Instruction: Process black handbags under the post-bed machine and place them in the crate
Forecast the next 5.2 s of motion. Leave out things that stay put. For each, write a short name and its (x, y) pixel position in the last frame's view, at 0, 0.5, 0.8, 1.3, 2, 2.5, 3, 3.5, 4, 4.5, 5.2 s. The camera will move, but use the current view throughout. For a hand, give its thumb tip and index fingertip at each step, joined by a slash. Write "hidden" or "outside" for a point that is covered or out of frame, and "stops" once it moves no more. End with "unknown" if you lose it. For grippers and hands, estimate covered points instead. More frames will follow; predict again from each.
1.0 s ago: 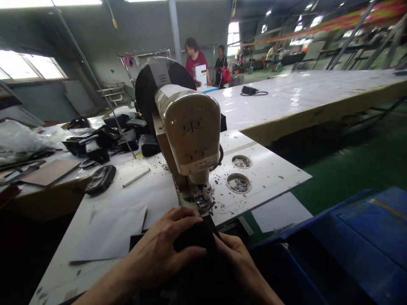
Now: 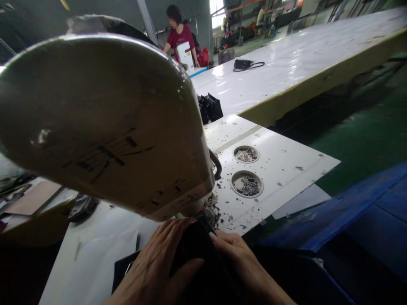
black handbag: (192, 268) (194, 269) (194, 270) (194, 267) (194, 258) (193, 256) (193, 256) (193, 256) (194, 264) outside hidden
left hand: (195, 260)/(193, 224) (194, 245)/(194, 218) (199, 243)/(201, 229) (194, 241)/(201, 225) (189, 236)/(193, 221) (188, 235)/(189, 221) (190, 234)/(192, 220) (189, 234)/(191, 221) (193, 235)/(199, 224) outside outside
right hand: (210, 235)/(209, 254) (211, 233)/(209, 256) (211, 231)/(208, 254) (210, 226)/(213, 250) (207, 224)/(211, 248) (204, 221)/(210, 246) (206, 220)/(210, 245) (206, 219)/(210, 245) (206, 222)/(210, 246) unknown

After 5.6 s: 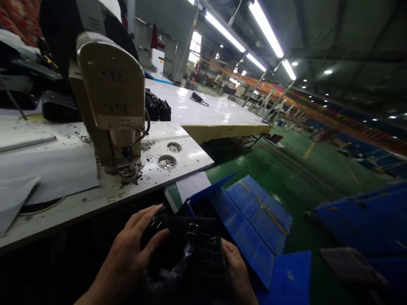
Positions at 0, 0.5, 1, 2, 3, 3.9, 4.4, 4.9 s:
black handbag: (186, 258) (184, 255) (179, 255) (185, 260) (171, 257) (167, 270) (178, 269) (184, 267)
left hand: (164, 230)/(162, 207) (151, 222)/(148, 209) (151, 222)/(149, 211) (182, 227)/(186, 220) (145, 239)/(160, 215) (135, 248)/(158, 225) (135, 249)/(159, 224) (139, 243)/(156, 227)
right hand: (218, 236)/(206, 249) (221, 237)/(211, 243) (216, 233)/(206, 244) (208, 234)/(198, 246) (198, 247)/(196, 231) (187, 233)/(188, 220) (212, 239)/(207, 225) (214, 240)/(212, 226)

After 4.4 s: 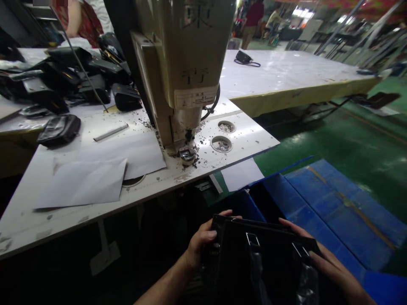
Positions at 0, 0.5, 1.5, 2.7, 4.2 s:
black handbag: (262, 264) (273, 267) (275, 267) (214, 244) (180, 194)
left hand: (216, 235)/(232, 213) (221, 232)/(228, 214) (233, 234)/(235, 216) (171, 217)/(171, 193) (186, 184)/(192, 166)
right hand: (302, 243)/(284, 221) (310, 246)/(294, 224) (322, 259)/(308, 226) (243, 214)/(230, 215) (198, 178)/(191, 195)

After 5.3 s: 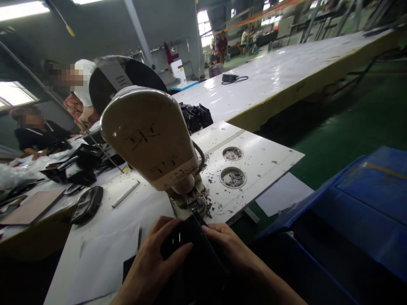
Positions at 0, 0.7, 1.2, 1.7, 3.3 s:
black handbag: (189, 267) (191, 254) (193, 247) (195, 238) outside
left hand: (189, 242)/(187, 224) (195, 228)/(193, 217) (194, 223)/(193, 207) (192, 221)/(190, 203) (216, 281)/(224, 262)
right hand: (202, 226)/(199, 244) (204, 219)/(202, 239) (205, 213)/(200, 233) (205, 211)/(202, 231) unknown

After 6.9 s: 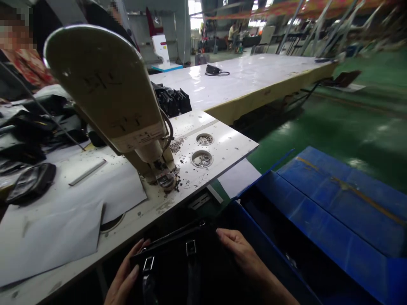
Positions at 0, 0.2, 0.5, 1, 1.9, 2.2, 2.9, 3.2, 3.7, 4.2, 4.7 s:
black handbag: (186, 269) (177, 271) (176, 268) (175, 270) (162, 269) (158, 263) (157, 246) (152, 230) (152, 210) (152, 200) (153, 194)
left hand: (137, 257)/(142, 241) (126, 262)/(134, 245) unknown
right hand: (217, 231)/(214, 250) (209, 228)/(203, 246) (206, 226)/(200, 245) (205, 229)/(199, 249) (181, 227)/(181, 249) (176, 223)/(177, 245) (176, 208)/(175, 229) (169, 192)/(173, 211) (168, 184)/(172, 200) (168, 178)/(171, 197) (169, 177)/(171, 196)

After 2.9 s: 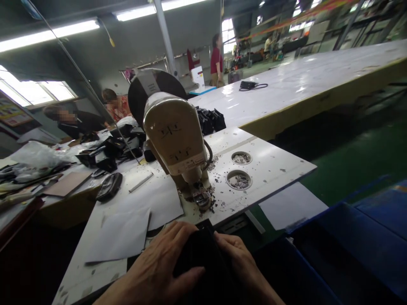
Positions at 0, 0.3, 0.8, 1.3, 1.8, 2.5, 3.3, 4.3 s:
black handbag: (197, 269) (193, 251) (191, 228) (191, 218) (191, 212) stops
left hand: (200, 270)/(201, 237) (195, 239)/(195, 214) (196, 226)/(195, 203) (195, 213)/(195, 192) (193, 211)/(190, 194) (189, 212)/(185, 198) (188, 214)/(183, 198) (195, 209)/(191, 194)
right hand: (215, 233)/(213, 255) (208, 214)/(211, 234) (206, 204)/(209, 221) (206, 197)/(208, 217) (206, 197)/(208, 216) stops

